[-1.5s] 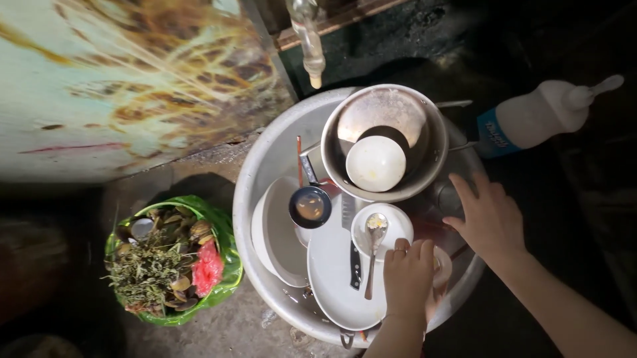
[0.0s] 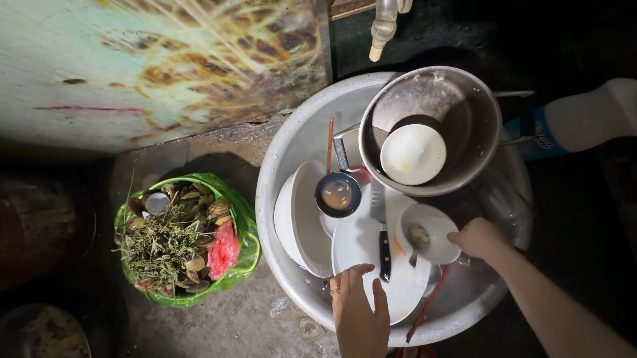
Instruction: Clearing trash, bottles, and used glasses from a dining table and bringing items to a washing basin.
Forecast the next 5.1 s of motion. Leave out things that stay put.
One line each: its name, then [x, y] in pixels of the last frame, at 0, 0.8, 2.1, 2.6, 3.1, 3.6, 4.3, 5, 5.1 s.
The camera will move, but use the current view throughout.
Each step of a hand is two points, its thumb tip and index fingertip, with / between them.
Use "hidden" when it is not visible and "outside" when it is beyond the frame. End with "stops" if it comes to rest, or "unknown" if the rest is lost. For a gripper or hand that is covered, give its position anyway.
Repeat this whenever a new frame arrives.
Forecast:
small white bowl with a spoon: [429, 234] [461, 220] [474, 210] [474, 210] hidden hidden hidden hidden hidden
small empty white bowl: [413, 154] [413, 154] [417, 154] [462, 238] [476, 213] [475, 219] [475, 219] [475, 219] hidden
left hand: [376, 282]/[370, 267] [383, 284]/[377, 270] [346, 226]/[341, 214] [385, 245]/[379, 231] [382, 253]/[376, 240] [370, 251]/[361, 234] unknown
right hand: [450, 238]/[462, 241] [481, 224]/[496, 225] [449, 148]/[453, 152] [494, 242]/[504, 242] [502, 210]/[513, 219] [528, 213]/[545, 237] unknown

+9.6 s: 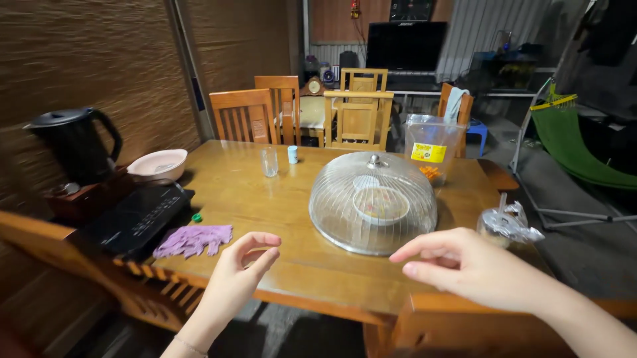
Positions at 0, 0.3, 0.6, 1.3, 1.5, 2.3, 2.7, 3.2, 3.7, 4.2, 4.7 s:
faceted clear glass mug: [270, 163] [270, 163] [270, 163] [270, 163] [270, 163] [296, 141] [370, 127] [539, 140] outside hidden hidden
left hand: [276, 252]/[278, 245] [310, 182]/[313, 180] [310, 181]/[312, 178] [261, 172]/[253, 169] [263, 167]/[256, 163] [286, 153]/[285, 151] [356, 147]/[356, 140] [508, 162]/[503, 149] outside unknown
right hand: [405, 271]/[392, 264] [386, 207]/[379, 202] [379, 165]/[378, 162] [318, 151]/[320, 153] [310, 152]/[312, 154] [330, 151]/[333, 153] [407, 149]/[410, 149] [611, 240]/[631, 244] unknown

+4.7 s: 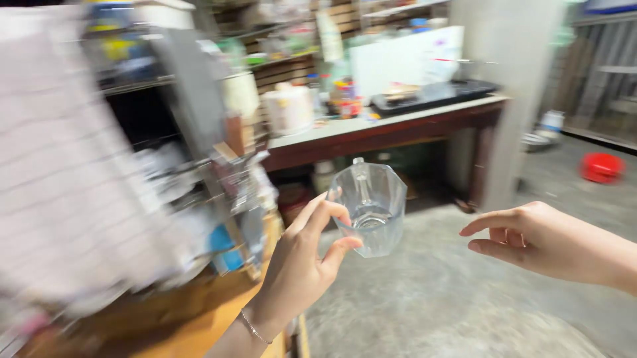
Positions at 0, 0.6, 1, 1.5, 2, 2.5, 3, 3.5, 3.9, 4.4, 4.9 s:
faceted clear glass mug: [367, 208] [481, 126] [513, 94] [583, 75] [634, 62] [633, 49] [605, 53] [549, 75] [535, 114] [536, 136] [541, 140]
left hand: [360, 243]/[343, 222] [464, 138]/[459, 131] [497, 105]/[494, 98] [570, 87]/[568, 81] [623, 76]/[618, 70] [630, 61]/[627, 55] [602, 57]/[598, 54] [549, 88]/[545, 84] [522, 129]/[516, 130] [518, 154]/[515, 157] [522, 144]/[514, 143]
right hand: [470, 255]/[466, 243] [593, 160]/[590, 160] [588, 125]/[588, 128] outside outside outside [613, 64]/[609, 60] [557, 78]/[556, 78] [542, 118]/[540, 118] [539, 140]/[539, 140] [536, 145]/[532, 146]

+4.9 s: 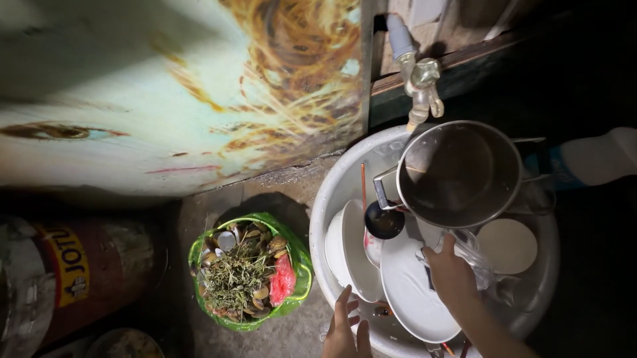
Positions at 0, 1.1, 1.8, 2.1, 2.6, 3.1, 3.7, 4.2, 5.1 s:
left hand: [361, 322]/[345, 286] [361, 293]/[340, 243] unknown
right hand: [440, 266]/[430, 252] [521, 253]/[525, 230] unknown

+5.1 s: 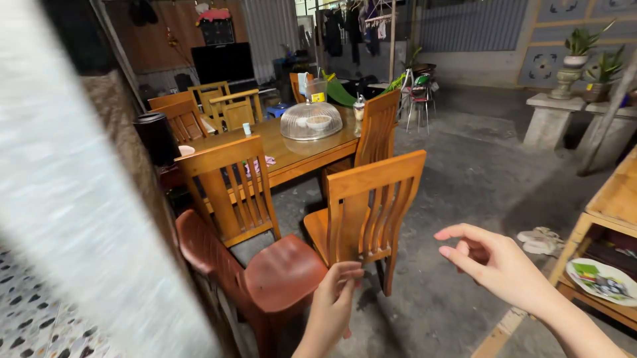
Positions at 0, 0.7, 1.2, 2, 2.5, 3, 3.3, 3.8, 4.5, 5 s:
wooden slat-back chair: [370, 217] [374, 209] [365, 186] [339, 165] [313, 157] [309, 148] [301, 151] [302, 140] [301, 140] [303, 130]
left hand: [353, 282]/[359, 270] [322, 188]/[313, 190] [304, 170]/[309, 171] [297, 158]/[301, 158] [294, 132]/[293, 136] [292, 126]/[291, 129] [285, 129]/[283, 131] [260, 142]/[248, 131] [253, 157]/[239, 144] [299, 128]/[296, 116]
right hand: [443, 255]/[438, 244] [413, 166]/[420, 166] [399, 148]/[398, 153] [366, 134]/[365, 136] [332, 134]/[329, 137] [331, 126]/[328, 127] [326, 130]/[323, 133] [317, 115]/[317, 110] [270, 134]/[278, 139] [315, 116]/[313, 111]

